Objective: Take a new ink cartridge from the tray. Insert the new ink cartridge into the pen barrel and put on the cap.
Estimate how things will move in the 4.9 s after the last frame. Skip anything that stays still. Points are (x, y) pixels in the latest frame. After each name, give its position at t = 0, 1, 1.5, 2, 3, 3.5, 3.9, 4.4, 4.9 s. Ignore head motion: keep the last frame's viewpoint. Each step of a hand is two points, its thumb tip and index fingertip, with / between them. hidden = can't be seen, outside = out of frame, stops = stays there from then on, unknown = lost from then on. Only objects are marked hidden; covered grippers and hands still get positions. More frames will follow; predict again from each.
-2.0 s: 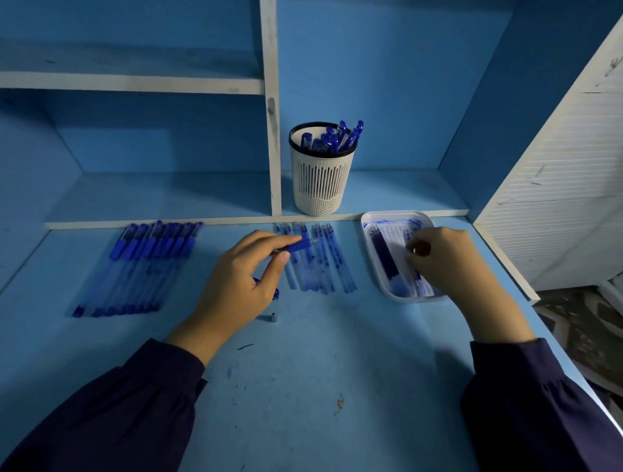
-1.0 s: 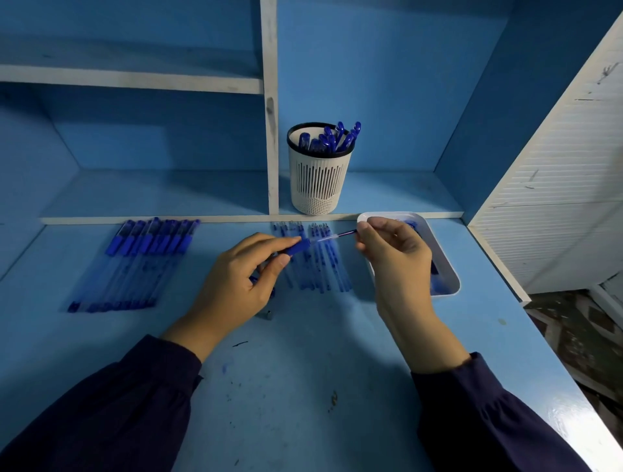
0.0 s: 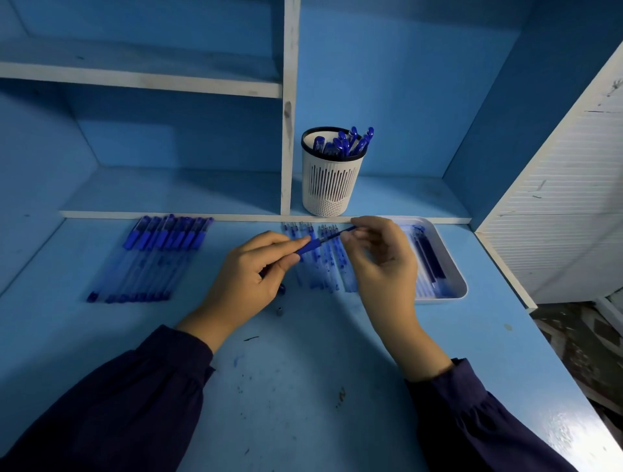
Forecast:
clear pen barrel with blue grip: (303, 249) (261, 252) (270, 267) (279, 276) (280, 277) (280, 275) (265, 261) (248, 253) (262, 267)
small silver pen tip cone: (279, 311) (304, 273) (316, 254) (302, 269) (310, 271) (304, 271) (293, 254) (276, 242) (289, 262)
translucent blue pen cap: (280, 288) (280, 288) (280, 288) (280, 288) (280, 288) (280, 288) (280, 288) (273, 280) (307, 260)
left hand: (295, 252)/(305, 232) (253, 259)/(264, 240) (265, 272)/(277, 255) (271, 278)/(282, 263) (274, 279)/(286, 263) (273, 275)/(285, 259) (258, 264)/(271, 249) (242, 256)/(254, 241) (256, 269)/(270, 257)
right hand: (347, 236)/(353, 225) (277, 311)/(268, 307) (324, 256)/(319, 247) (310, 266)/(306, 268) (309, 277)/(310, 267) (312, 270)/(310, 270) (300, 260)/(297, 263) (286, 280)/(275, 276) (329, 250)/(311, 248)

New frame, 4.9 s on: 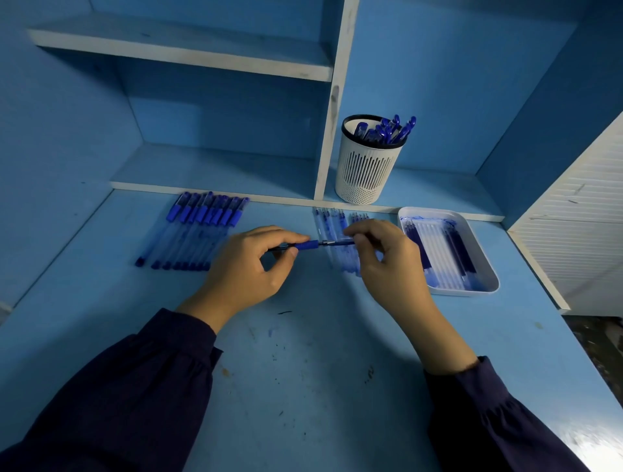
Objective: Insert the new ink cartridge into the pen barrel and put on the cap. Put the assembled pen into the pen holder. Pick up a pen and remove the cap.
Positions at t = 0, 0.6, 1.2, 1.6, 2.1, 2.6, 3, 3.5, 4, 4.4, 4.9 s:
clear pen barrel with blue grip: (298, 246) (303, 256) (394, 179) (428, 67) hidden hidden hidden hidden hidden hidden hidden
translucent blue pen cap: (343, 242) (328, 252) (455, 170) (486, 16) hidden hidden hidden hidden hidden hidden hidden
clear pen barrel with blue grip: (227, 232) (227, 232) (227, 232) (227, 232) (227, 232) (227, 232) (227, 232) (251, 231) (245, 221) (235, 229) (279, 249)
translucent blue pen cap: (241, 205) (241, 205) (241, 205) (241, 205) (241, 205) (241, 205) (241, 205) (245, 209) (232, 185) (230, 183) (300, 230)
left hand: (293, 247)/(306, 237) (294, 255)/(311, 242) (300, 221)/(304, 196) (305, 235)/(300, 216) (302, 238)/(300, 217) (202, 222)/(205, 209) (190, 228)/(189, 202) (190, 227)/(189, 200) (211, 210)/(206, 179) (233, 213)/(223, 178) (290, 255)/(288, 233)
right hand: (364, 234)/(347, 232) (343, 245)/(333, 242) (450, 173)/(467, 163) (478, 29)/(480, 18) (404, 144)/(397, 134) (256, 242)/(256, 224) (232, 232)/(228, 222) (257, 234)/(251, 224) (252, 222)/(246, 208) (245, 237)/(240, 218) (307, 231)/(309, 205)

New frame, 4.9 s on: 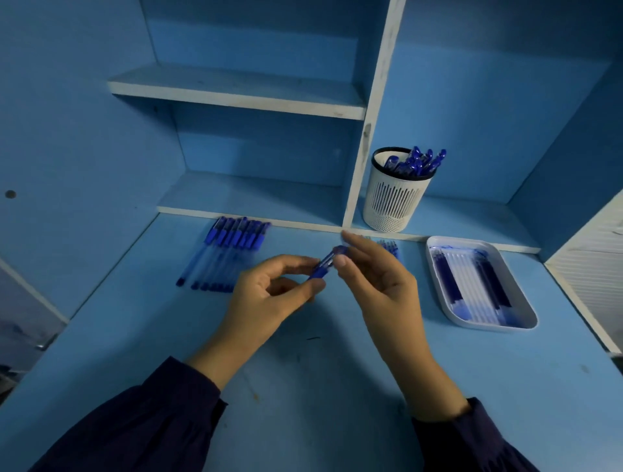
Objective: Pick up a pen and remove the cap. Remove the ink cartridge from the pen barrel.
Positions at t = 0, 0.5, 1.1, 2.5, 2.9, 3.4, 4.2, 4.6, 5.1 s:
clear pen barrel with blue grip: (313, 277) (327, 285) (312, 271) (315, 294) (318, 299) (316, 298) (306, 285) (308, 288) (312, 294)
translucent blue pen cap: (332, 258) (344, 274) (347, 268) hidden hidden hidden (329, 295) stops
small silver pen tip cone: hidden hidden (328, 257) (338, 297) (338, 300) (336, 298) (348, 300) (342, 308) (336, 317)
left hand: (322, 283)/(320, 261) (323, 293)/(334, 276) (305, 277)/(317, 259) (313, 296)/(325, 285) (318, 300)/(327, 287) (318, 299)/(326, 286) (305, 289)/(314, 275) (306, 291)/(316, 280) (312, 296)/(322, 284)
right hand: (340, 261)/(341, 235) (350, 268)/(344, 267) (361, 266)/(357, 257) (342, 286)/(340, 298) (344, 297)/(344, 298) (339, 299)/(340, 296) (350, 303)/(350, 298) (339, 321)/(334, 312) (339, 297)/(339, 287)

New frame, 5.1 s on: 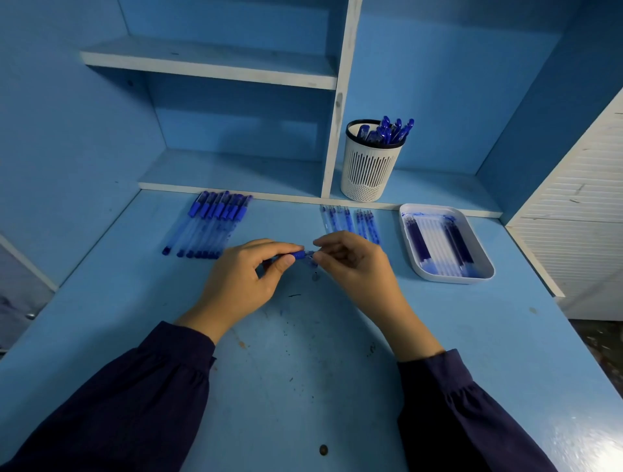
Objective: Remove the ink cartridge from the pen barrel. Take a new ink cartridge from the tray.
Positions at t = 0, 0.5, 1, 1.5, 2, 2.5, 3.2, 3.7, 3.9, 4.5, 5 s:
clear pen barrel with blue grip: (292, 256) (289, 250) (288, 244) (284, 221) (288, 216) (320, 221) (331, 223) stops
nearly empty clear ink cartridge: (311, 253) (324, 235) (346, 215) (328, 224) (329, 235) stops
full blue ink cartridge: hidden hidden hidden hidden hidden hidden (427, 236) (429, 239) (435, 232) (380, 212) (380, 213)
left hand: (292, 256)/(301, 246) (286, 250)/(294, 239) (285, 248)/(292, 234) (278, 227)/(285, 210) (282, 221)/(290, 206) (313, 223)/(325, 210) (324, 225)/(336, 214) stops
right hand: (316, 255)/(316, 246) (359, 228)/(359, 215) (366, 210)/(370, 198) (328, 210)/(318, 203) (328, 210)/(320, 209) (428, 226)/(418, 226) (433, 246)/(426, 240) (438, 245)/(428, 241) (440, 234)/(425, 223) (385, 208)/(390, 209) (387, 210)/(393, 209)

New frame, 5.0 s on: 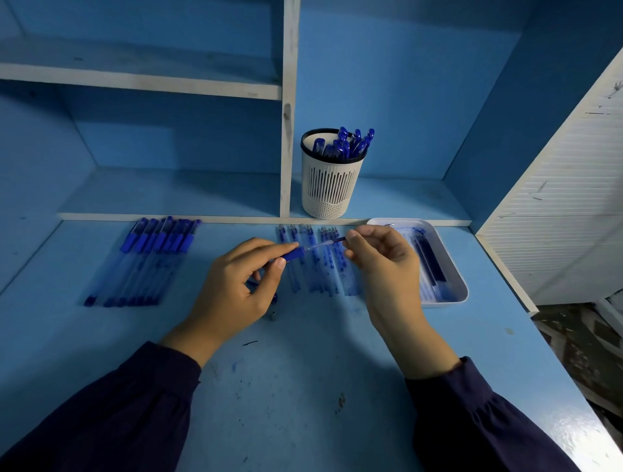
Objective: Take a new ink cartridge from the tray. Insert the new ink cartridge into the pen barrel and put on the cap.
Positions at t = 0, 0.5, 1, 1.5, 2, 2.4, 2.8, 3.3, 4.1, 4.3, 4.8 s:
clear pen barrel with blue grip: (289, 255) (289, 255) (280, 265) (252, 262) (254, 271) (261, 278) (263, 282) stops
small silver pen tip cone: (272, 316) (272, 316) (272, 316) (272, 316) (301, 262) (285, 272) (290, 275) (291, 278) stops
full blue ink cartridge: (343, 238) (319, 243) (300, 260) hidden hidden hidden hidden hidden hidden hidden hidden
left hand: (279, 256)/(293, 242) (277, 258)/(291, 242) (268, 270)/(283, 253) (242, 267)/(256, 249) (244, 276)/(258, 259) (250, 283)/(266, 267) (254, 285)/(270, 270) stops
right hand: (350, 234)/(356, 234) (332, 242)/(334, 233) (307, 258)/(309, 257) (287, 307)/(280, 300) (308, 264)/(303, 257) (298, 275)/(290, 268) (298, 282)/(291, 268) (297, 282)/(291, 269) (295, 284)/(291, 272) (290, 285)/(291, 274) (294, 286)/(289, 279)

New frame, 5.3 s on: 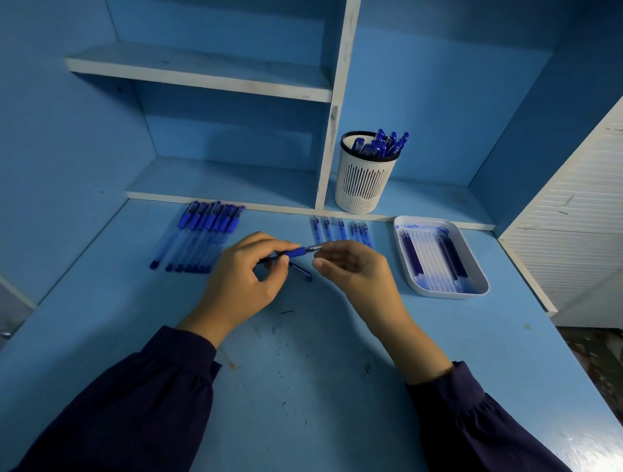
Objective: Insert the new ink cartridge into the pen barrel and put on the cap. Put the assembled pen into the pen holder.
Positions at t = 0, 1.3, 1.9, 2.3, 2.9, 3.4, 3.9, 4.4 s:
clear pen barrel with blue grip: (290, 253) (287, 263) (293, 270) (302, 252) (428, 138) (380, 134) hidden hidden
translucent blue pen cap: (302, 271) (312, 263) (318, 269) (330, 244) (485, 123) (394, 107) hidden hidden
left hand: (284, 255)/(297, 246) (285, 264)/(300, 256) (285, 270)/(299, 262) (297, 256)/(308, 240) (296, 238)/(294, 223) (295, 241)/(293, 220) (294, 242)/(299, 230) (189, 233)/(198, 220)
right hand: (317, 262)/(320, 251) (324, 259)/(317, 255) (309, 269)/(310, 262) (329, 249)/(331, 232) (471, 137)/(499, 116) (396, 111)/(392, 102) (356, 191)/(353, 176) (239, 238)/(236, 228)

